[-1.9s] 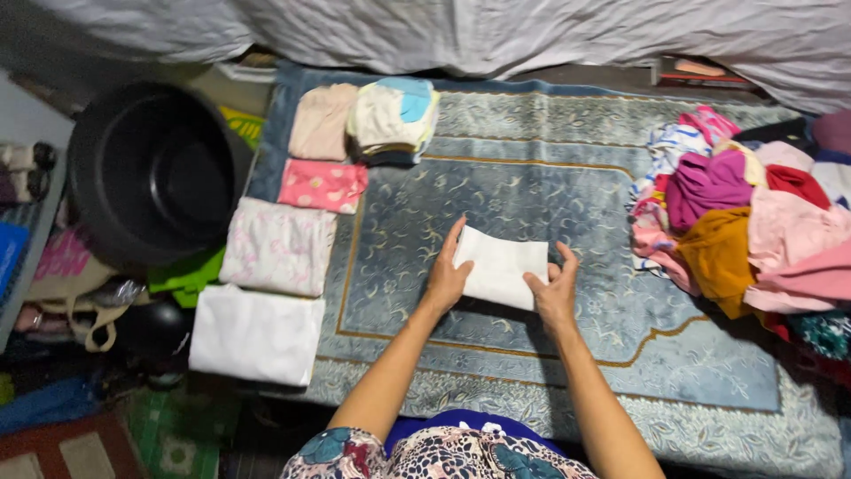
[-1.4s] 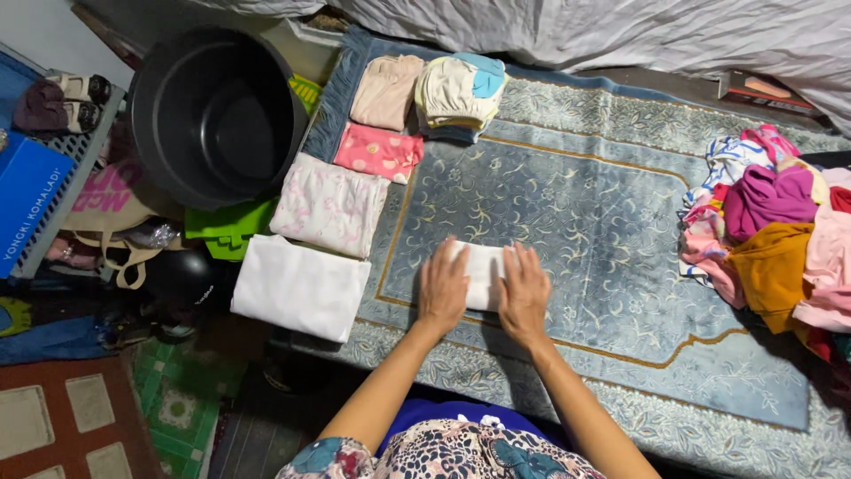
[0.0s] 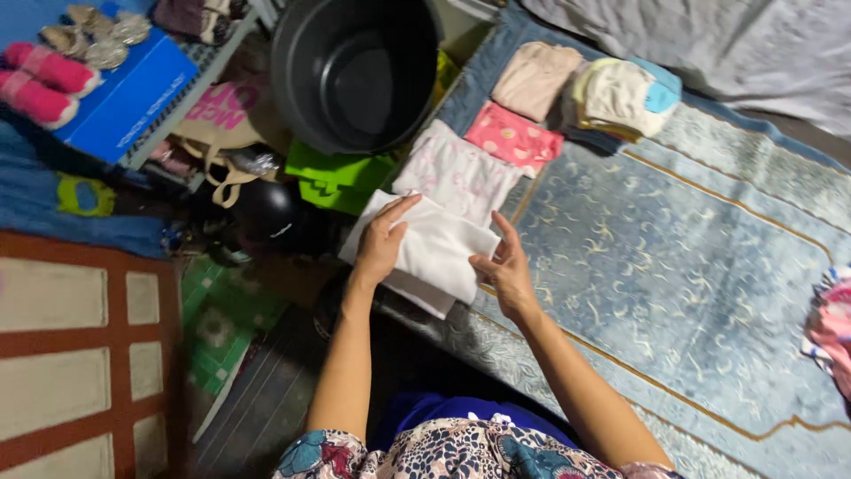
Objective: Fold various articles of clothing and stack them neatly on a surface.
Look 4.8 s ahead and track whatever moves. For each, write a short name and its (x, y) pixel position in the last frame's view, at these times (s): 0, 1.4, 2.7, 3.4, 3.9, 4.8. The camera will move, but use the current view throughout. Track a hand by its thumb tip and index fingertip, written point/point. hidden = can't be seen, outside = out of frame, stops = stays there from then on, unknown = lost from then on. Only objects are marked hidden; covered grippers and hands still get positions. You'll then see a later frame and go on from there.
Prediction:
white folded garment: (436, 246) (416, 257) (464, 297) stops
salmon pink shorts: hidden hidden outside outside outside (746, 415)
left hand: (402, 226)/(418, 196) (468, 258)/(464, 220) (788, 407)/(814, 383) outside (741, 378)/(745, 351) (778, 375)/(784, 380)
right hand: (470, 260)/(496, 214) (488, 296)/(502, 263) outside outside outside (778, 424)/(802, 391)

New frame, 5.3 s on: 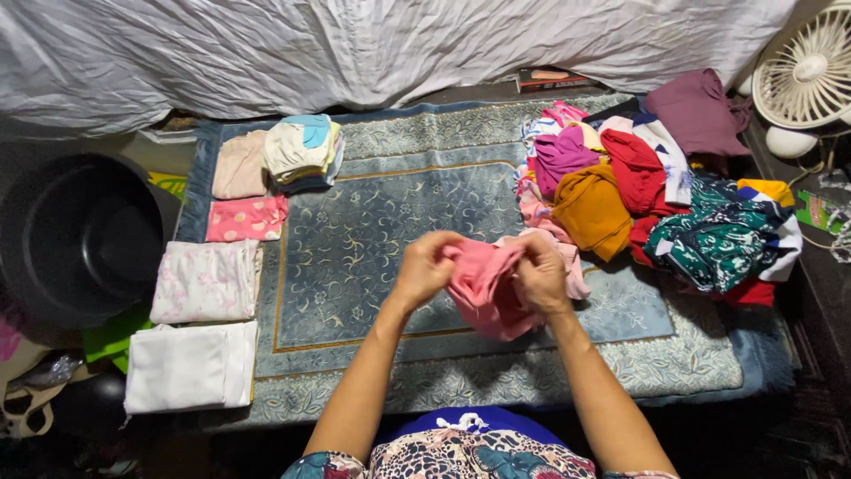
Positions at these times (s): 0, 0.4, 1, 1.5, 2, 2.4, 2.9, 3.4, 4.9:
salmon pink shorts: (489, 286) (451, 254) (433, 185) (445, 229) (426, 246) (429, 245) (426, 232) (426, 232) (426, 281)
pale pink garment: (564, 255) (564, 255) (564, 255) (564, 255) (564, 255) (538, 271) (597, 220) (670, 188) (670, 188)
left hand: (448, 258)/(461, 240) (333, 187)/(327, 182) (358, 250)/(352, 245) (384, 297)/(373, 281) (346, 301)/(319, 294) (326, 290)/(297, 279) (563, 265)/(557, 223) (599, 226)/(591, 189) (340, 319)/(329, 304)
right hand: (515, 254)/(509, 248) (531, 215)/(532, 218) (497, 266)/(499, 258) (468, 335)/(451, 305) (426, 361)/(416, 342) (523, 289)/(529, 251) (624, 236)/(618, 217) (672, 249)/(717, 205) (530, 346)/(533, 349)

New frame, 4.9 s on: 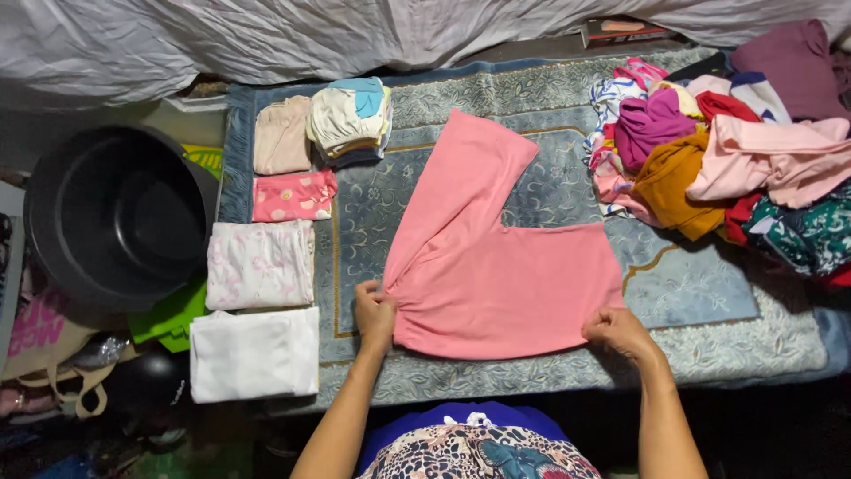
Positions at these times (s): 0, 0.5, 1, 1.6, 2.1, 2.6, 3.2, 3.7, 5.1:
salmon pink shorts: (481, 259) (466, 249) (472, 230) (494, 205) (496, 215) stops
left hand: (389, 298)/(375, 282) (357, 236)/(354, 231) (387, 239)/(362, 238) (419, 196)/(397, 174) (409, 234)/(409, 225) (416, 246)/(421, 247) (416, 256)/(418, 258) (415, 255)/(415, 265) (402, 235)/(395, 235)
right hand: (587, 325)/(590, 327) (549, 210)/(554, 204) (498, 124)/(513, 105) (537, 145)/(548, 122) (543, 231)/(550, 210) (602, 252)/(627, 246) (622, 272)/(629, 281) (634, 299)/(639, 303) (525, 283)/(539, 248)

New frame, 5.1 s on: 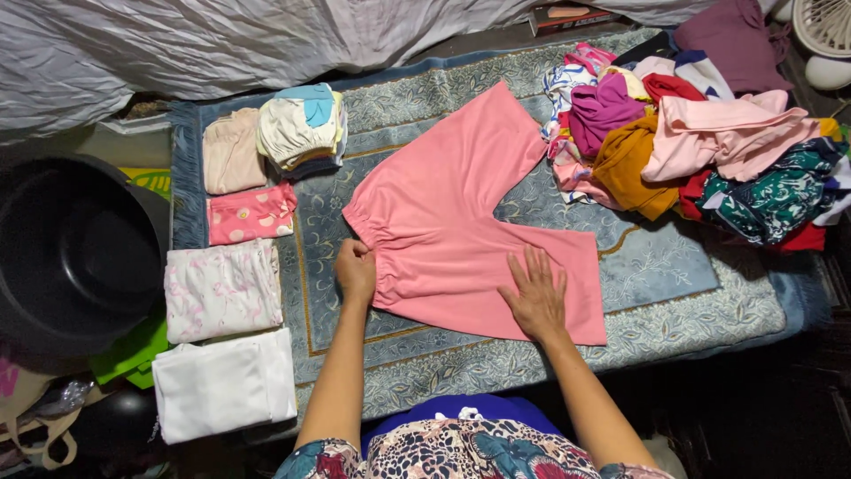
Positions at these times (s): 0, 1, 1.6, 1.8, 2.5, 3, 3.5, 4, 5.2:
salmon pink shorts: (461, 226) (471, 231) (469, 229) (470, 229) (467, 230) (464, 219) (477, 230) (473, 223) (467, 210)
left hand: (370, 253)/(362, 253) (428, 281)/(409, 240) (424, 275)/(413, 242) (418, 272)/(408, 240) (381, 274)/(363, 255) (391, 244)/(383, 228) (378, 207)/(356, 212) (354, 208)/(354, 207) (412, 211)/(380, 179)
right hand: (497, 290)/(508, 255) (597, 244)/(607, 238) (488, 295)/(504, 255) (545, 288)/(567, 253) (457, 336)/(443, 307) (503, 232)/(505, 216) (543, 152)/(542, 139) (505, 117)/(526, 92) (412, 207)/(399, 184)

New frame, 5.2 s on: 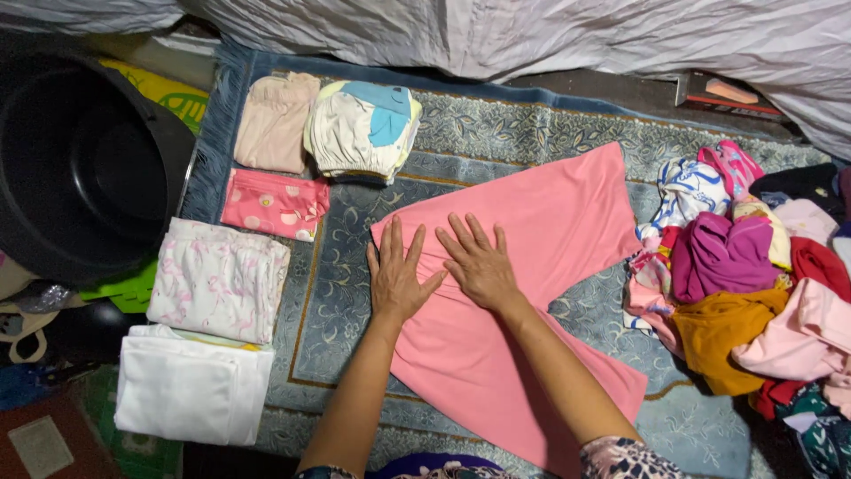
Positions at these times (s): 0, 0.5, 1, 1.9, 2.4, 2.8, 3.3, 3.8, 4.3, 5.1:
salmon pink shorts: (508, 299) (507, 304) (509, 308) (512, 304) (511, 309) (508, 319) (506, 330) (503, 353) (503, 292) (517, 263)
left hand: (445, 274)/(421, 224) (433, 264)/(417, 225) (435, 266)/(419, 226) (413, 282)/(391, 277) (400, 326)/(389, 304) (396, 367)/(401, 335) (371, 352)/(383, 342) (369, 334)/(372, 332) (374, 290)/(378, 296) (354, 301)/(352, 289)
right hand: (447, 263)/(443, 229) (621, 184)/(639, 161) (565, 227)/(573, 206) (489, 353)/(513, 315) (509, 401)/(537, 370) (484, 426)/(515, 395) (591, 457)/(583, 431) (684, 392)/(695, 382) (631, 204)/(634, 200) (687, 200)/(692, 193)

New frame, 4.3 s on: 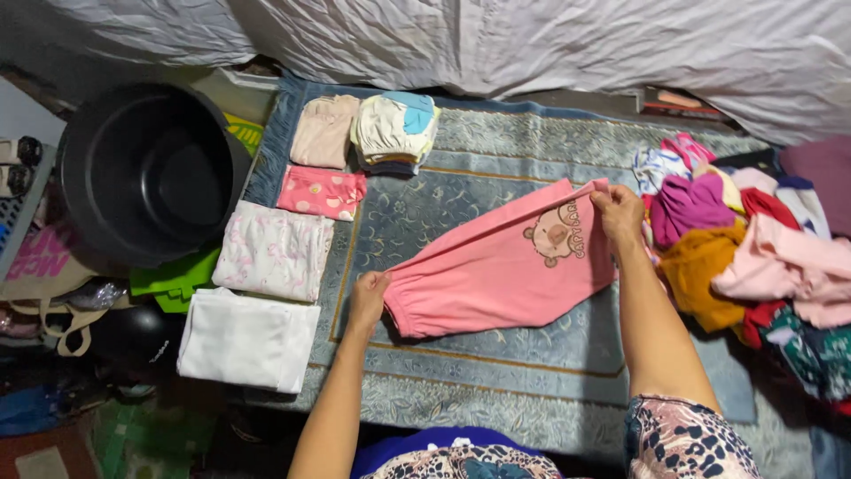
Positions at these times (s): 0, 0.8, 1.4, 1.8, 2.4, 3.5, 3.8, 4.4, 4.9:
salmon pink shorts: (499, 270) (509, 229) (491, 267) (490, 272) (494, 277) (497, 286) (505, 289) (529, 291) (529, 300)
left hand: (390, 274)/(392, 282) (380, 260)/(380, 247) (372, 300)/(382, 291) (388, 304)/(387, 297) (393, 279)/(387, 267) (400, 285)/(380, 270) (412, 284)/(395, 259) (454, 323)/(466, 296) (456, 300)/(454, 301)
right hand: (591, 194)/(592, 192) (629, 183)/(631, 177) (602, 325)/(591, 313) (587, 323)/(584, 318) (597, 318)/(615, 318) (457, 277)/(468, 250) (457, 274)/(440, 263) (498, 297)/(517, 266) (455, 361)/(482, 296)

